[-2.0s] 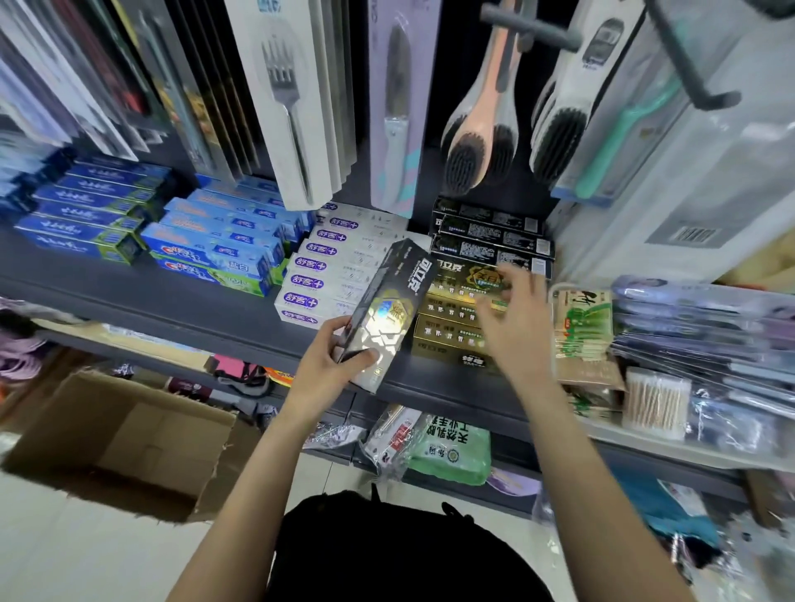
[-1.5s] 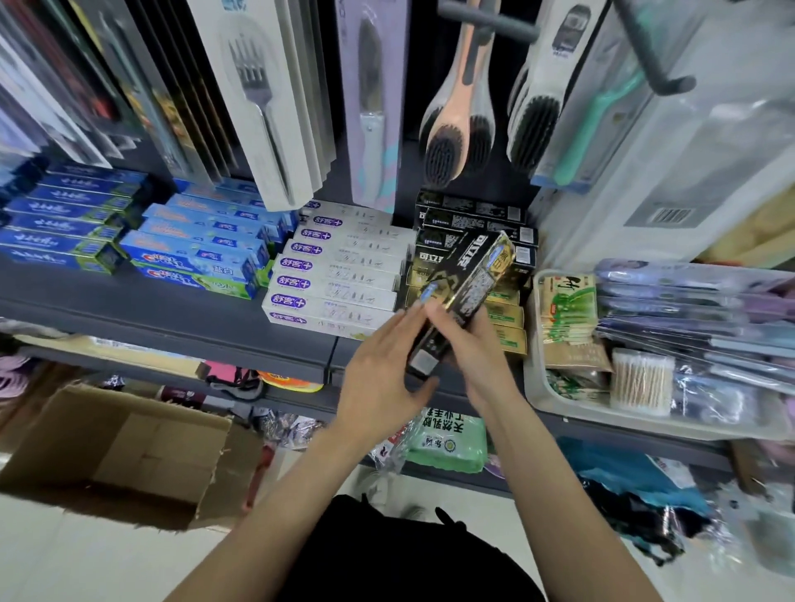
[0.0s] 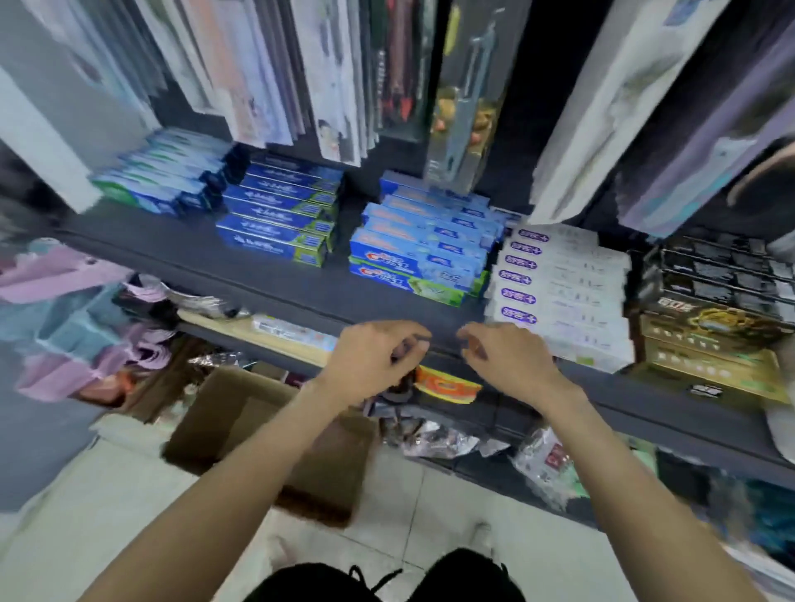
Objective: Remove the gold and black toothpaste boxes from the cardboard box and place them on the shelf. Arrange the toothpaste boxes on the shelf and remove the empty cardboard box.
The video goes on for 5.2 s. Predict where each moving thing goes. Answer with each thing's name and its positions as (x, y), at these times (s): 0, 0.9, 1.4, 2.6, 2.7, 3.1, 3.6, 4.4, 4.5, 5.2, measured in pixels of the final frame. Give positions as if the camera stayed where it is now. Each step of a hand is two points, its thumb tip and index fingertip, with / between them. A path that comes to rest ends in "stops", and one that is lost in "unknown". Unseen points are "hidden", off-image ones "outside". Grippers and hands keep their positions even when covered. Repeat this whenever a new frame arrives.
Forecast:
row of blue and green Darlie toothpaste boxes: (165, 171) (193, 178) (215, 183) (149, 168) stops
left hand: (424, 343)/(427, 340) (93, 205)/(65, 161) (122, 197)/(140, 143) (114, 131)/(124, 124) (106, 156)/(116, 142) (120, 194)/(115, 149) (116, 195)/(109, 144) (241, 243)/(236, 180) (239, 241)/(235, 180) (229, 192)/(237, 161)
right hand: (463, 342)/(454, 329) (130, 197)/(153, 171) (180, 173)/(205, 159) (165, 159)/(187, 144) (153, 185)/(180, 165) (170, 184)/(200, 169) (158, 183)/(177, 162) (296, 217)/(321, 200) (287, 214)/(312, 196) (298, 189)/(324, 173)

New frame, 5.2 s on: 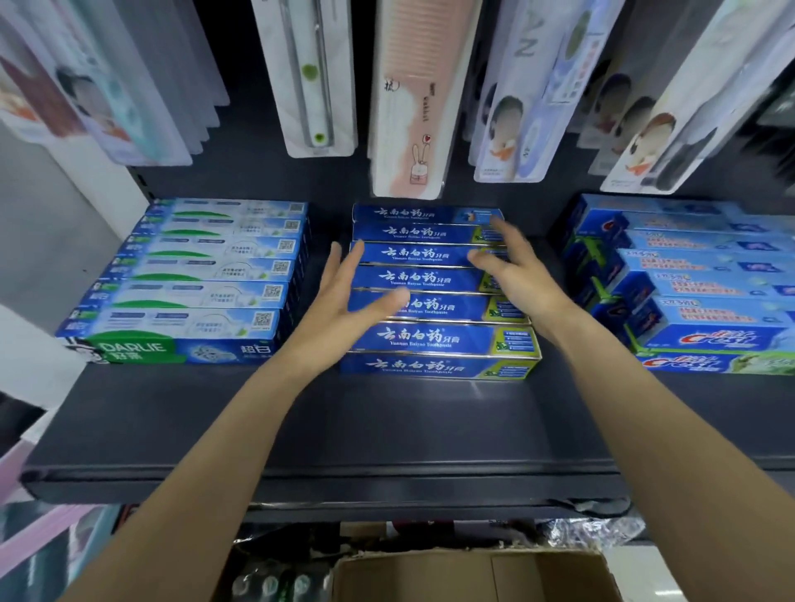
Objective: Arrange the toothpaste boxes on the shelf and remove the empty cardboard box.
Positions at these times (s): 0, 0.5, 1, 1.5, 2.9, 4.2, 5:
row of dark blue Yunnan Baiyao toothpaste boxes: (435, 292) (425, 291) (427, 287) (418, 286) (412, 287) (422, 287) (422, 287)
stack of light blue Crest toothpaste boxes: (689, 283) (689, 283) (689, 283) (689, 283) (689, 283) (620, 280) (608, 284)
left hand: (408, 292)/(365, 230) (382, 244)/(348, 202) (388, 246)/(347, 209) (392, 354)/(338, 275) (359, 287)/(331, 247) (688, 355)/(689, 254) (680, 359)/(672, 271)
right hand: (465, 252)/(483, 217) (445, 240)/(467, 208) (531, 314)/(550, 270) (473, 343)/(499, 282) (474, 313)/(500, 267) (776, 262)/(787, 221) (726, 240)/(726, 203)

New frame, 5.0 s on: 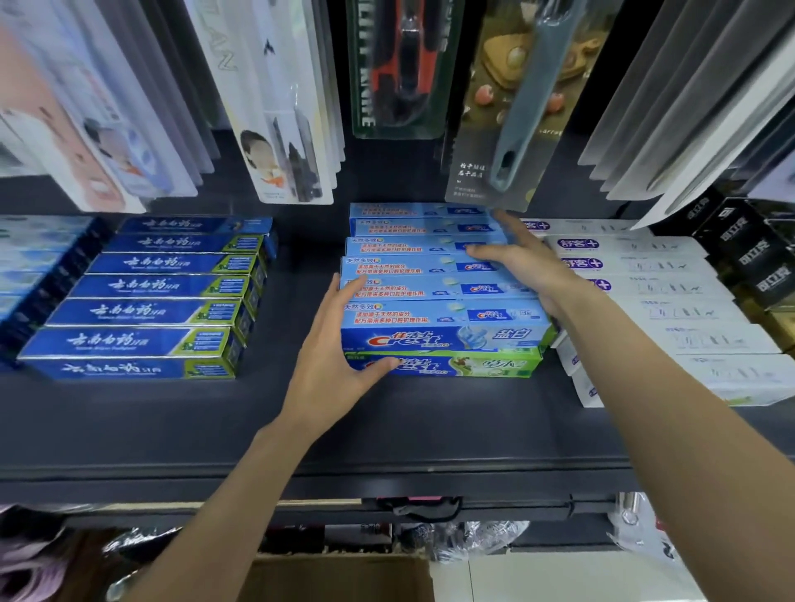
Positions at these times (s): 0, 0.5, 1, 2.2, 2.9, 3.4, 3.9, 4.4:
stack of light blue Crest toothpaste boxes: (437, 289) (424, 287) (397, 283) (382, 282) (385, 282) (387, 282) (385, 278) (386, 275)
left hand: (397, 363)/(367, 277) (386, 356)/(349, 274) (363, 352)/(319, 270) (295, 258)/(307, 246) (294, 236)/(323, 246) (272, 234)/(306, 232) (344, 355)/(283, 291) (341, 338)/(278, 285)
right hand: (468, 246)/(491, 210) (451, 246)/(469, 217) (429, 232)/(441, 205) (449, 265)/(465, 237) (468, 228)/(453, 234) (499, 226)/(461, 228) (453, 349)/(488, 289) (438, 343)/(497, 292)

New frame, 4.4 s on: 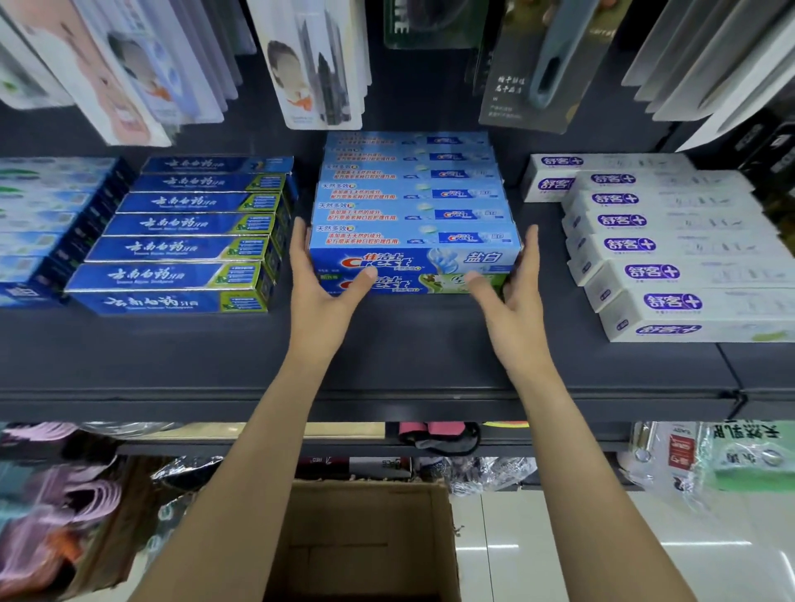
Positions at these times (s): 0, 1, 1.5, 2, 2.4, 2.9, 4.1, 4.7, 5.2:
stack of light blue Crest toothpaste boxes: (412, 211) (407, 210) (377, 216) stops
stack of white and purple toothpaste boxes: (677, 246) (677, 246) (677, 246) (656, 244) (646, 242) (617, 250) (583, 249) (590, 244) (591, 242)
left hand: (367, 274)/(304, 222) (356, 286)/(300, 238) (402, 336)/(346, 273) (742, 345)/(701, 232) (706, 328)/(681, 222) (704, 327)/(663, 222) (682, 324)/(622, 224) (675, 323)/(610, 227) (669, 321)/(612, 223)
right hand: (465, 278)/(526, 226) (474, 293)/(511, 235) (530, 325)/(575, 253) (794, 306)/(780, 273) (753, 290)/(736, 259) (674, 204)/(694, 173) (631, 180)/(630, 157) (683, 266)/(692, 219) (684, 254)/(692, 209)

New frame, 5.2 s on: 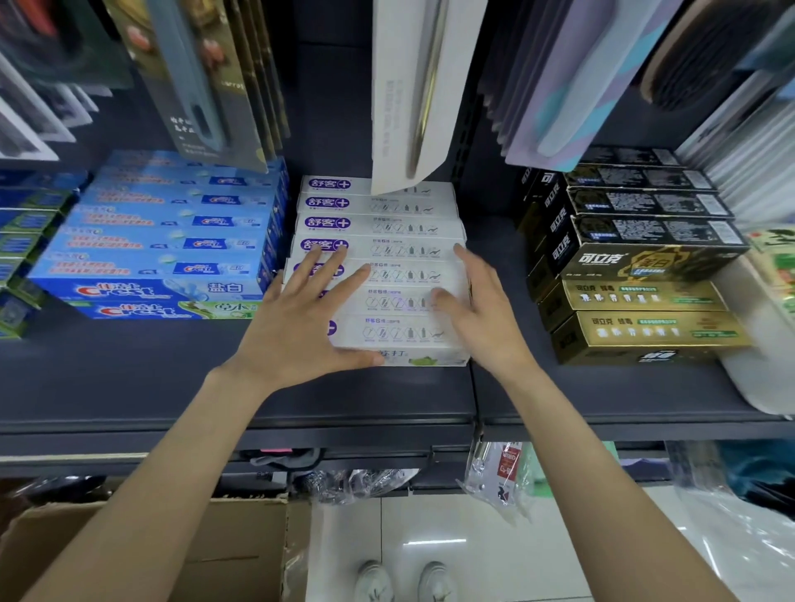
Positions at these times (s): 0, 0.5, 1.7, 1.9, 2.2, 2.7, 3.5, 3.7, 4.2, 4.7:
black and gold toothpaste box: (651, 247) (651, 247) (651, 247) (651, 247) (651, 247) (651, 247) (633, 244) (629, 244) (608, 246) (608, 247)
stack of gold and black toothpaste boxes: (643, 276) (643, 276) (643, 276) (643, 276) (620, 278) (610, 277) (616, 277) (616, 275) (599, 278) (598, 278)
left hand: (383, 356)/(366, 256) (384, 356)/(365, 257) (409, 354)/(405, 262) (565, 351)/(544, 273) (661, 359)/(585, 255) (608, 348)/(547, 249) (626, 258)/(574, 201) (611, 267)/(558, 205) (611, 260)/(555, 197) (604, 254)/(561, 195)
right hand: (436, 287)/(455, 242) (423, 264)/(437, 221) (499, 357)/(511, 306) (703, 370)/(712, 327) (697, 347)/(718, 306) (672, 329)/(709, 277) (697, 261)/(735, 225) (750, 224)/(761, 187) (686, 191)/(715, 183) (659, 189)/(686, 189)

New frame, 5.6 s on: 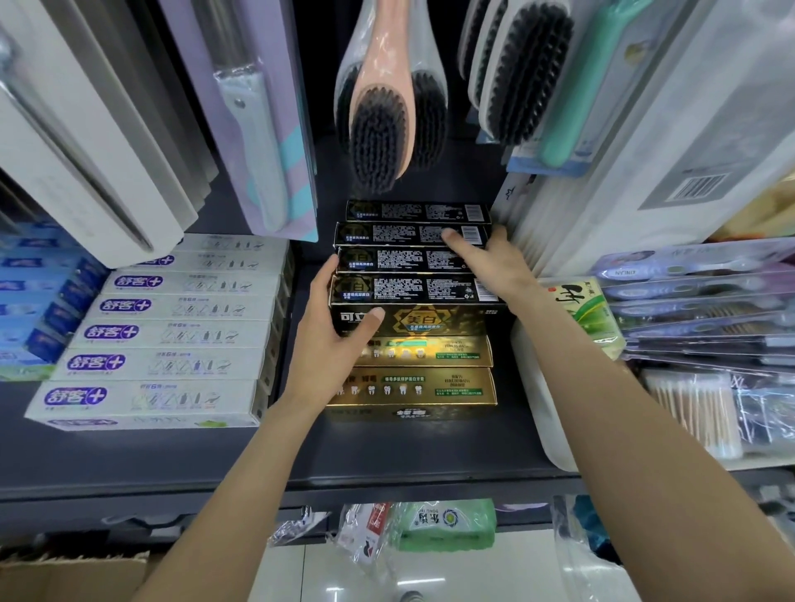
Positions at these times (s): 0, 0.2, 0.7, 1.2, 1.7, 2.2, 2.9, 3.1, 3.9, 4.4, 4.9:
stack of gold and black toothpaste boxes: (414, 333) (413, 333) (411, 331) (411, 332) (410, 331) (411, 333) (407, 332) (407, 331) (408, 339) (409, 342) (400, 360)
left hand: (384, 311)/(340, 252) (379, 288)/(333, 232) (356, 245)/(336, 217) (345, 256)/(341, 228) (353, 254)/(341, 228) (294, 260)/(315, 246) (340, 305)/(339, 284) (342, 300)/(345, 285) (371, 406)/(322, 339) (375, 406)/(331, 319) (297, 460)/(278, 394)
right hand: (446, 230)/(479, 230) (445, 230)/(474, 225) (439, 228)/(456, 223) (448, 229)/(463, 221) (441, 219)/(452, 226) (501, 224)/(499, 222) (484, 304)/(481, 282) (485, 305)/(476, 283) (446, 401)/(485, 346) (432, 369)/(474, 308) (388, 455)/(390, 411)

